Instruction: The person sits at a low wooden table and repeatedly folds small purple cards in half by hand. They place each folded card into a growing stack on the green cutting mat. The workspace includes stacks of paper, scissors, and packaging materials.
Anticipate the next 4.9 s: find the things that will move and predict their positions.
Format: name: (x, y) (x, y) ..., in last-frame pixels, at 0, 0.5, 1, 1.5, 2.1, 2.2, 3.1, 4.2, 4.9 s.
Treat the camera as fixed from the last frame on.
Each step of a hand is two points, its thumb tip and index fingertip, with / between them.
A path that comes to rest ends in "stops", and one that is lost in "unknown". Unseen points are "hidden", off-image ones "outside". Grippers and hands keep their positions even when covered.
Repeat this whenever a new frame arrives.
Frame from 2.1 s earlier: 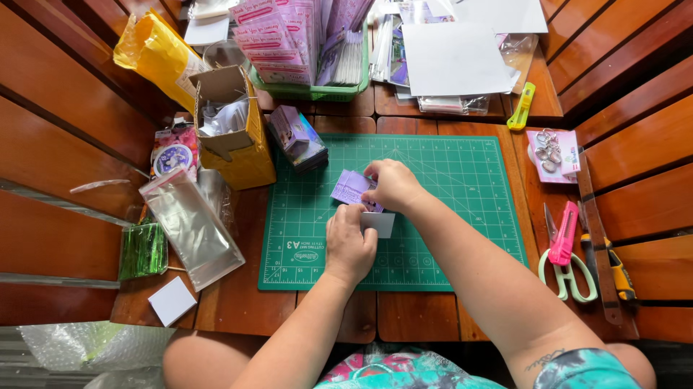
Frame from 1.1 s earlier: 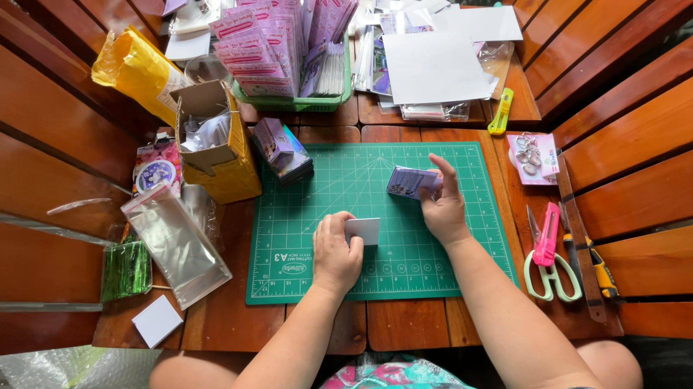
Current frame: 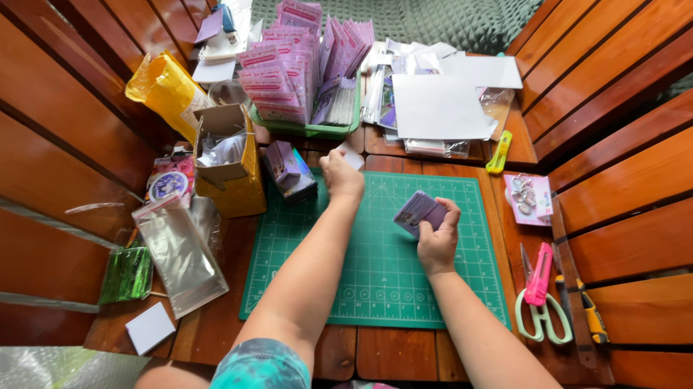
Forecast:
stack of purple cards: (420, 213) (418, 215) (386, 217) (392, 214) (374, 215) (373, 213) (385, 224) (382, 220) (370, 208)
large white paper sheets: (439, 106) (439, 106) (439, 106) (439, 107) (456, 85) (447, 100) (420, 208) (420, 208) (455, 131)
purple printed sheet: hidden hidden hidden hidden hidden hidden (418, 85) (415, 77) (412, 66)
left hand: (343, 168)/(343, 158) (380, 169)/(377, 164) (380, 208)/(383, 186) (381, 202)/(394, 183) (379, 202)/(392, 197) (374, 200)/(391, 194) (390, 213)/(400, 210) (386, 208)/(397, 204) (368, 196)/(381, 187)
right hand: (426, 223)/(440, 201) (426, 227)/(439, 198) (390, 210)/(410, 173) (460, 129)/(488, 127) (503, 117)/(509, 109) (499, 132)/(505, 121) (411, 136)/(427, 116) (428, 119)/(428, 119) (497, 142)/(498, 126)

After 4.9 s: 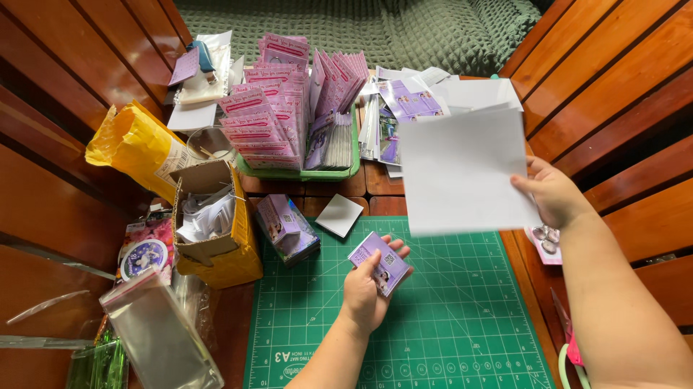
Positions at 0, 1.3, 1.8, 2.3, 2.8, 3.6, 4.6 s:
stack of purple cards: (379, 264) (426, 293) (435, 293) (430, 292) (435, 291) (388, 336) (323, 310)
large white paper sheets: (466, 171) (444, 147) stops
left hand: (376, 252)/(389, 238) (436, 316)/(419, 247) (437, 316)/(412, 246) (422, 308)/(420, 251) (404, 319)/(415, 289) (376, 319)/(389, 311) (313, 302)/(300, 294)
right hand: (512, 179)/(510, 160) (410, 325)/(427, 254) (413, 313)/(437, 280) (414, 309)/(436, 275) (410, 309)/(442, 262) (377, 360)/(381, 297) (441, 314)/(437, 309)

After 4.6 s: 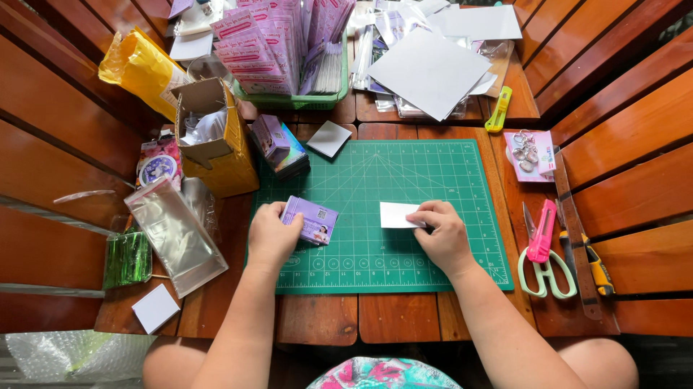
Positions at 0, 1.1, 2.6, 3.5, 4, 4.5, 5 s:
small purple card: (401, 215) (386, 211) (385, 201) (387, 199) (384, 197) (386, 198) (393, 197)
left hand: (303, 216)/(292, 211) (388, 228)/(384, 213) (379, 199)/(380, 188) (382, 199)/(382, 196) (383, 206)/(384, 194) (382, 205)/(383, 194) (393, 205)/(379, 193)
right hand: (415, 225)/(410, 220) (396, 223)/(398, 191) (392, 198)/(394, 190) (395, 196)/(391, 192) (388, 200)/(392, 193) (402, 203)/(395, 191) (404, 204)/(396, 192)

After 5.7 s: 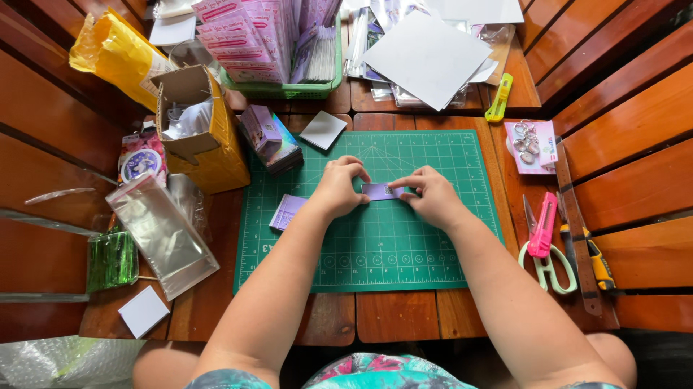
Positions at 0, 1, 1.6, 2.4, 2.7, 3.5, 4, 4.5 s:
small purple card: (381, 191) (389, 175) (453, 151) stops
small purple card: hidden hidden hidden (381, 179) (387, 190) (378, 196) stops
left hand: (370, 200)/(366, 183) (350, 176)/(350, 189) (307, 217)/(291, 193) (379, 184)/(372, 174) (388, 206)/(385, 184) (381, 194)/(377, 183) stops
right hand: (401, 198)/(390, 184) (403, 177)/(399, 174) (461, 154)/(466, 142) (395, 188)/(391, 178) (396, 202)/(396, 183) (389, 194)/(389, 185) stops

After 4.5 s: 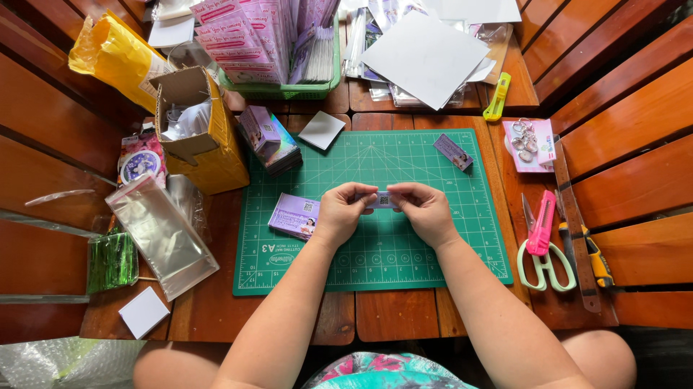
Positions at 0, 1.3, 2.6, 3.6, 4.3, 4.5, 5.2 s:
small purple card: (381, 200) (381, 203) (391, 200) (383, 200) (437, 145) (454, 145) (452, 148)
left hand: (378, 194)/(377, 187) (376, 201)/(377, 202) (392, 207)/(381, 197) (369, 205)/(360, 201) (326, 197)/(310, 185) (309, 217)/(289, 187) (306, 215)/(289, 189)
right hand: (387, 195)/(388, 186) (390, 198)/(385, 195) (398, 209)/(389, 194) (397, 207)/(390, 187) (453, 154)/(455, 150) (473, 146)/(477, 142) (438, 165)/(443, 158)

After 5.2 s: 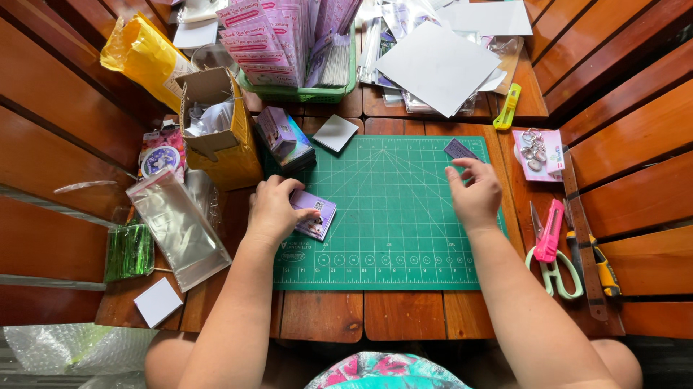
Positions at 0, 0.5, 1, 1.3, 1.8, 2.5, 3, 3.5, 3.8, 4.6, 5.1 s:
small purple card: (312, 213) (330, 197) (377, 191) (376, 191) (377, 191) (399, 180) (401, 185) (395, 186) (395, 191) (401, 193) (409, 192)
left hand: (317, 215)/(302, 189) (332, 184)/(321, 181) (362, 176)/(365, 168) (362, 176)/(367, 164) (354, 172)/(360, 163) (326, 189)/(321, 178) (408, 200)/(403, 179) (399, 199)/(395, 188) (399, 192)/(395, 170) (398, 188)/(396, 181) (399, 187)/(400, 178)
right hand: (449, 170)/(454, 164) (369, 199)/(370, 183) (388, 186)/(391, 169) (386, 187)/(389, 165) (386, 187)/(392, 169) (417, 178)/(419, 175) (409, 204)/(415, 178) (408, 204)/(408, 189) (405, 198)/(410, 172) (405, 191)/(407, 181) (419, 192)/(424, 183)

